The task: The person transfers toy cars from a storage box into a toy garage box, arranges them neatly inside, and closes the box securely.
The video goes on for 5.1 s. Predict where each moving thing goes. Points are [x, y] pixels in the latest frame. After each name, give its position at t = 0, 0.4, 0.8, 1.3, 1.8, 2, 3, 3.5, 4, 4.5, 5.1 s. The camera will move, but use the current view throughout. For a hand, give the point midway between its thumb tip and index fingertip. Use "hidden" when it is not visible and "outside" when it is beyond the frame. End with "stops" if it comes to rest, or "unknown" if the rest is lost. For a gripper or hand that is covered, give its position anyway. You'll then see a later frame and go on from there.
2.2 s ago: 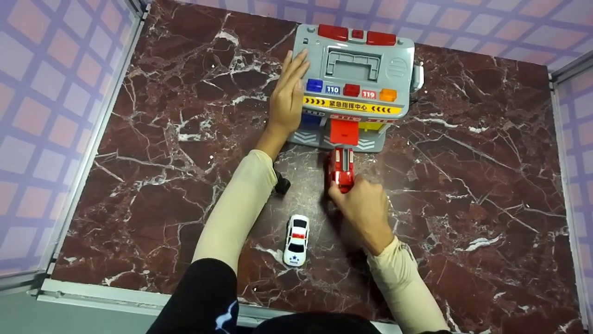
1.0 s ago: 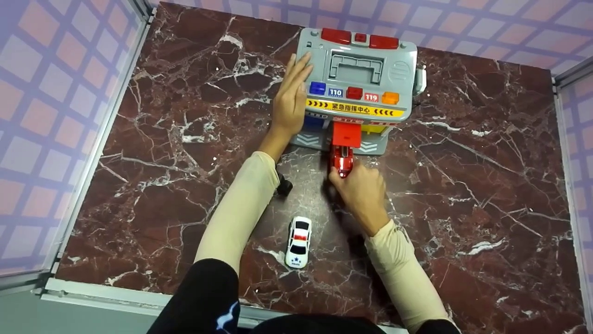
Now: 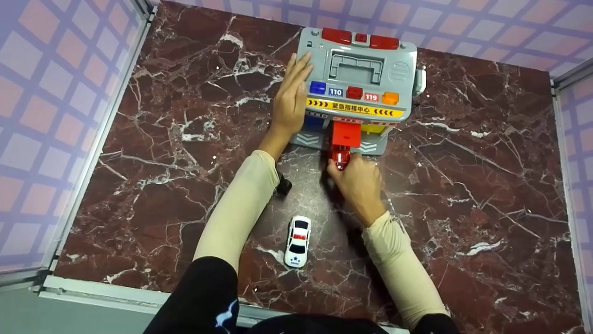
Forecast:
right hand: [337, 161] [335, 157] [336, 155] [335, 151] [335, 148] [336, 145] [338, 132] [337, 132] [342, 132] [347, 133] [349, 134]

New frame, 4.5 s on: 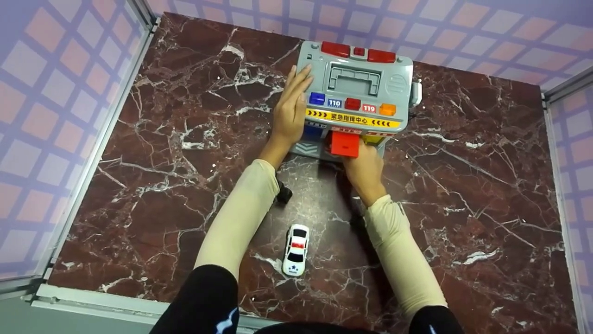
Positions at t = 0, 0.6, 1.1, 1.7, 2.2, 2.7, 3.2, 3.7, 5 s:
right hand: [345, 143] [347, 144] [347, 144] [348, 145] [349, 143] [357, 145] [353, 117] [344, 116] [348, 111]

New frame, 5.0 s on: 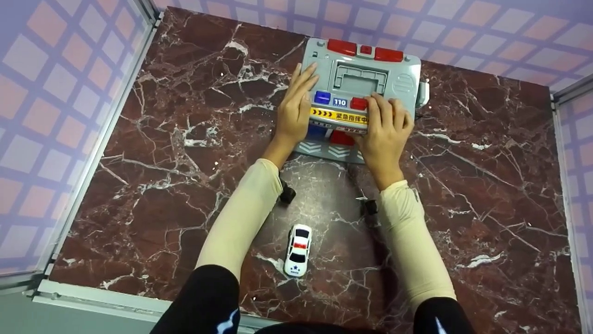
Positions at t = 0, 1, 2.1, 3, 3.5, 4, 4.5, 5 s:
right hand: [353, 110] [359, 105] [353, 110] [322, 109] [322, 109] [323, 109] [327, 118] [311, 176]

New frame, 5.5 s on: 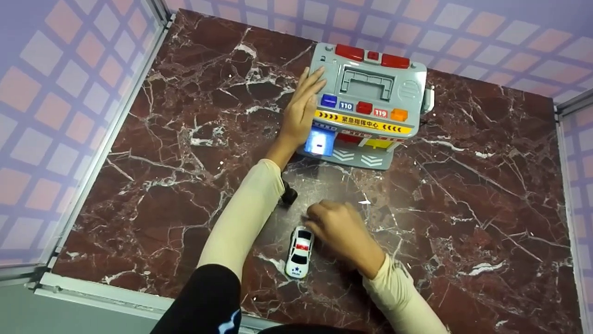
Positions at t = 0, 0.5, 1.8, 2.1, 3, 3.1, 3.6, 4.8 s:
white toy police car: [300, 252] [297, 259] [300, 249] [301, 245] [306, 237] [309, 233] [316, 214] [319, 192]
right hand: [303, 215] [286, 246] [295, 237] [296, 236] [307, 248] [310, 244] [314, 225] [317, 203]

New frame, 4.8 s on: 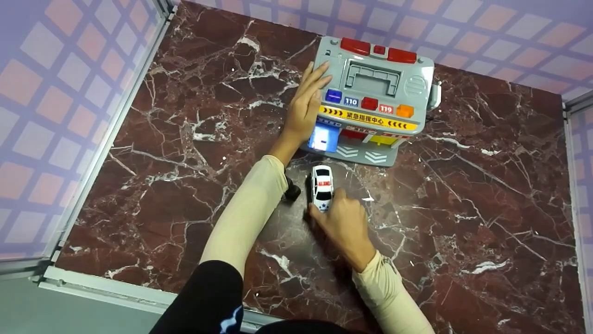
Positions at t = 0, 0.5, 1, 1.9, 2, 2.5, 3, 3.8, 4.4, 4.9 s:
white toy police car: [322, 188] [323, 181] [323, 175] [323, 166] [323, 165] [323, 163] [323, 161] stops
right hand: [320, 200] [321, 192] [321, 187] [319, 174] [319, 174] [319, 170] [321, 166] [320, 161] stops

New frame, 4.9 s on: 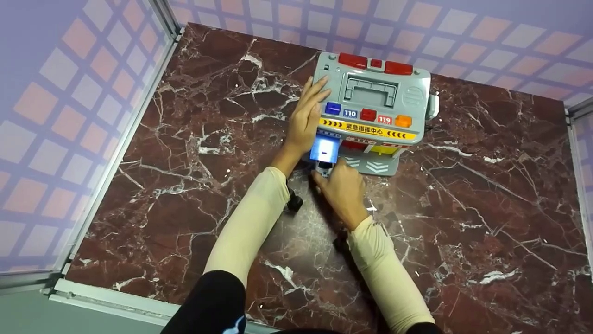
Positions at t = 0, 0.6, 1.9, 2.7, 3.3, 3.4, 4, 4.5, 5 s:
right hand: [322, 167] [322, 163] [327, 155] [325, 155] [331, 156] [332, 156] [335, 159] [334, 155] [336, 153]

